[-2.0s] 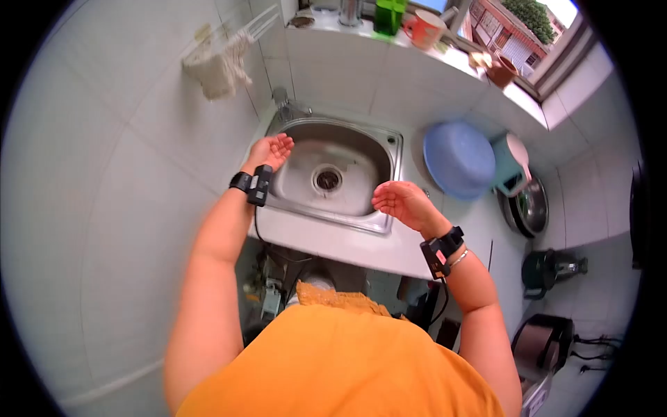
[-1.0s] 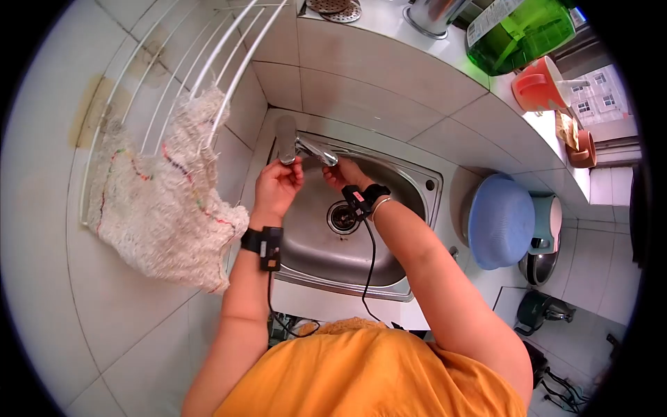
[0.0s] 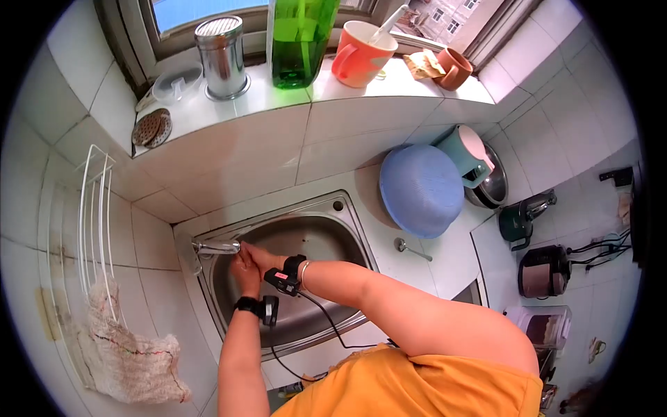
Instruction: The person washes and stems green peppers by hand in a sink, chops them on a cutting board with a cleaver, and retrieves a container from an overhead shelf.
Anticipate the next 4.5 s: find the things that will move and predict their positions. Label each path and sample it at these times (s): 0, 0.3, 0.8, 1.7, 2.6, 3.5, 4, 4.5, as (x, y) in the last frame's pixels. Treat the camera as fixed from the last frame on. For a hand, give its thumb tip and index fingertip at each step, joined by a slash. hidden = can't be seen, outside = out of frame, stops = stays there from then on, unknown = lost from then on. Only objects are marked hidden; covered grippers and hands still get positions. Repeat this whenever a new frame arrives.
bunch of green peppers: hidden hidden (485, 194) (485, 194) (459, 178) (520, 204) (396, 288) (325, 312)
chrome faucet lever: (190, 253) (190, 253) (192, 257) (209, 256) stops
left hand: (246, 250)/(248, 253) (230, 277)/(232, 276) (223, 275)/(226, 272) (252, 302)/(241, 301) (278, 320)/(271, 321) (412, 260)/(403, 256) (408, 316)/(387, 276) (331, 334)/(331, 335)
right hand: (239, 245)/(235, 258) (241, 264)/(241, 268) (275, 275)/(272, 268) (436, 249)/(433, 240) (453, 190)/(462, 183) (520, 187)/(513, 192) (386, 293)/(381, 267) (318, 300)/(306, 287)

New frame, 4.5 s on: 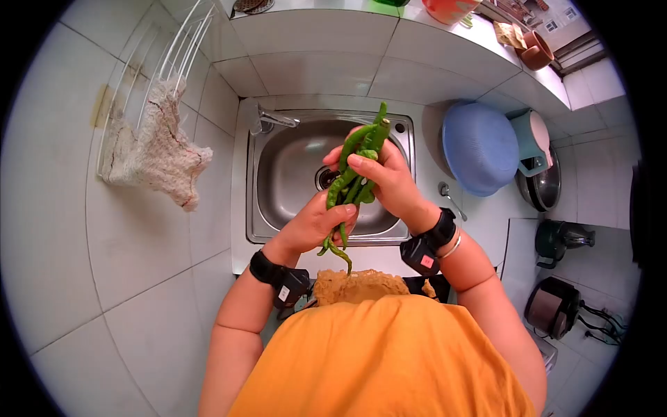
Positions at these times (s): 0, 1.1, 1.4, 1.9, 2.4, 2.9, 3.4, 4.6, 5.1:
bunch of green peppers: (356, 172) (383, 184) (386, 190) (381, 187) (369, 195) (398, 237) (345, 285) (275, 380) (285, 362)
browned spoiled pepper: hidden (357, 203) (361, 204) (355, 175) (337, 176) (359, 231) (314, 314) hidden hidden
left hand: (353, 208)/(353, 213) (381, 229)/(368, 190) (378, 214)/(380, 196) (360, 194)/(370, 189) (327, 191)/(338, 192) (356, 244)/(349, 243) (317, 316)/(306, 318) (261, 386)/(262, 383) (261, 389)/(254, 382)
right hand: (354, 153)/(346, 140) (410, 191)/(383, 153) (410, 193)/(384, 155) (402, 172)/(384, 146) (375, 179)/(377, 165) (390, 240)/(389, 214) (334, 289)/(329, 272) (272, 378)/(268, 371) (285, 362)/(279, 352)

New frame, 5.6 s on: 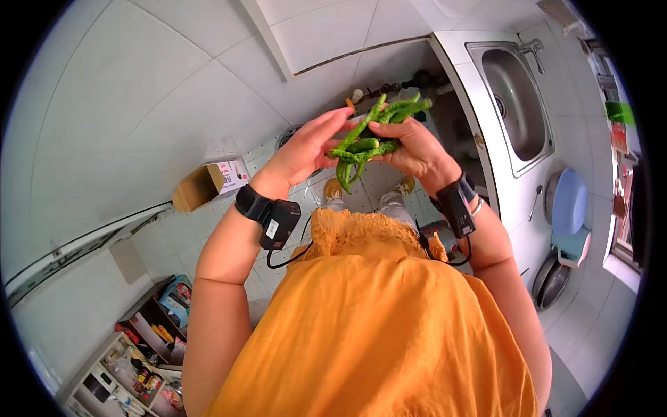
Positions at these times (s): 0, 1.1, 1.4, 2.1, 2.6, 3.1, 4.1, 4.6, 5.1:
bunch of green peppers: (370, 138) (530, 131) (566, 140) (574, 125) (568, 119) (558, 103) (578, 131) (574, 135) (578, 142)
left hand: (339, 115)/(354, 116) (531, 124)/(527, 111) (565, 132)/(559, 124) (565, 109)/(561, 114) (561, 109)/(562, 113) (563, 97)/(563, 99) (567, 109)/(562, 116) (554, 124)/(548, 121) (522, 97)/(522, 105)
right hand: (373, 122)/(371, 110) (537, 117)/(537, 117) (577, 136)/(576, 130) (583, 130)/(583, 121) (584, 132)/(582, 123) (578, 139)/(575, 135) (582, 126)/(577, 123) (576, 124)/(573, 124) (585, 139)/(581, 133)

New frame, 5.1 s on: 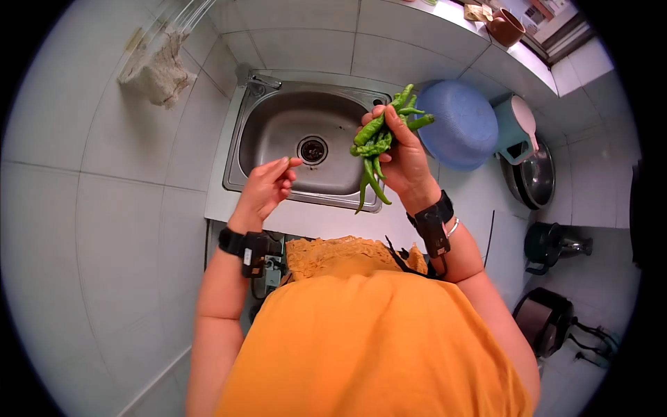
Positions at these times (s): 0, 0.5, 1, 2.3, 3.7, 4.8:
bunch of green peppers: (384, 136) (369, 144) (334, 178) (407, 89) (384, 99) (370, 93)
left hand: (285, 162)/(298, 163) (248, 283)/(248, 281) (249, 303)/(252, 305) (365, 75)/(373, 83) (364, 97)/(364, 89) (363, 106)/(366, 101)
right hand: (393, 108)/(378, 114) (365, 120)/(356, 126) (325, 159)/(316, 165) (393, 82)/(391, 85) (368, 93)/(371, 94) (372, 97)/(360, 94)

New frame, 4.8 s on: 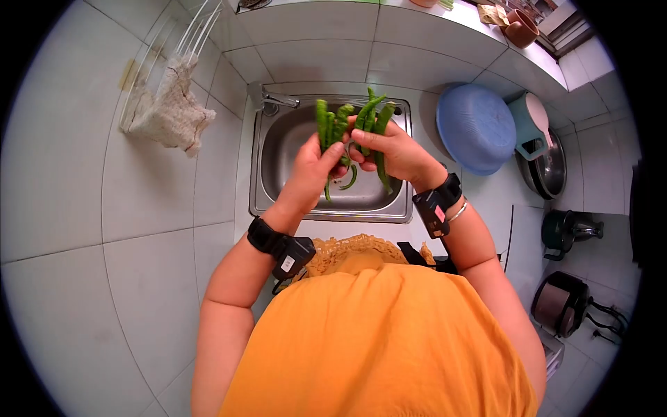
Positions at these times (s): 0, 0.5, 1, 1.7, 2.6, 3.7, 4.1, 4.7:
bunch of green peppers: (352, 130) (347, 133) (338, 151) (339, 146) (295, 160) (279, 158) (309, 129) (309, 129)
left hand: (347, 146)/(350, 137) (337, 145)/(342, 151) (342, 142)/(347, 155) (333, 134)/(343, 143) (304, 162)/(307, 158) (287, 154)/(288, 157) (311, 125)/(316, 139) (311, 134)/(313, 137)
right hand: (354, 136)/(343, 132) (363, 116)/(339, 112) (348, 165)/(318, 135) (364, 144)/(348, 125) (346, 168)/(350, 166) (259, 102)/(261, 100) (309, 125)/(314, 112) (306, 116)/(303, 119)

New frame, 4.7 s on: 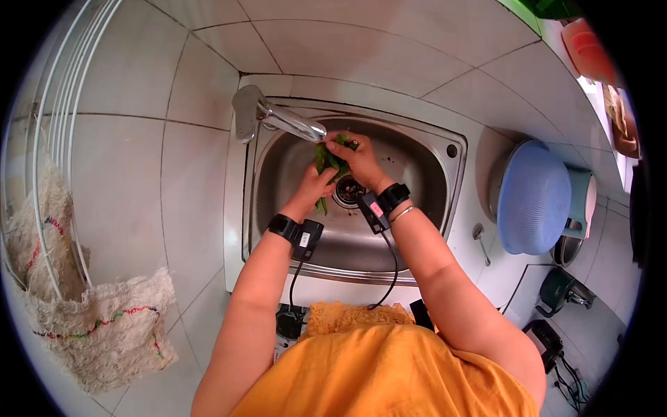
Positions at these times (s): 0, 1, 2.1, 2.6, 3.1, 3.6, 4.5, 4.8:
bunch of green peppers: (331, 160) (322, 166) (326, 160) (333, 154) (328, 151) (336, 136) (335, 157) (330, 158)
left hand: (333, 164)/(334, 168) (328, 159)/(332, 167) (332, 160)/(336, 168) (332, 149)/(334, 149) (329, 153)/(329, 151) (321, 154)/(324, 147) (332, 158)/(319, 149) (324, 145)/(322, 143)
right hand: (330, 141)/(323, 141) (329, 138)/(315, 133) (319, 145)/(321, 140) (330, 134)/(330, 127) (328, 123)/(325, 119) (346, 112)/(346, 109) (324, 141)/(321, 132) (320, 136)/(315, 126)

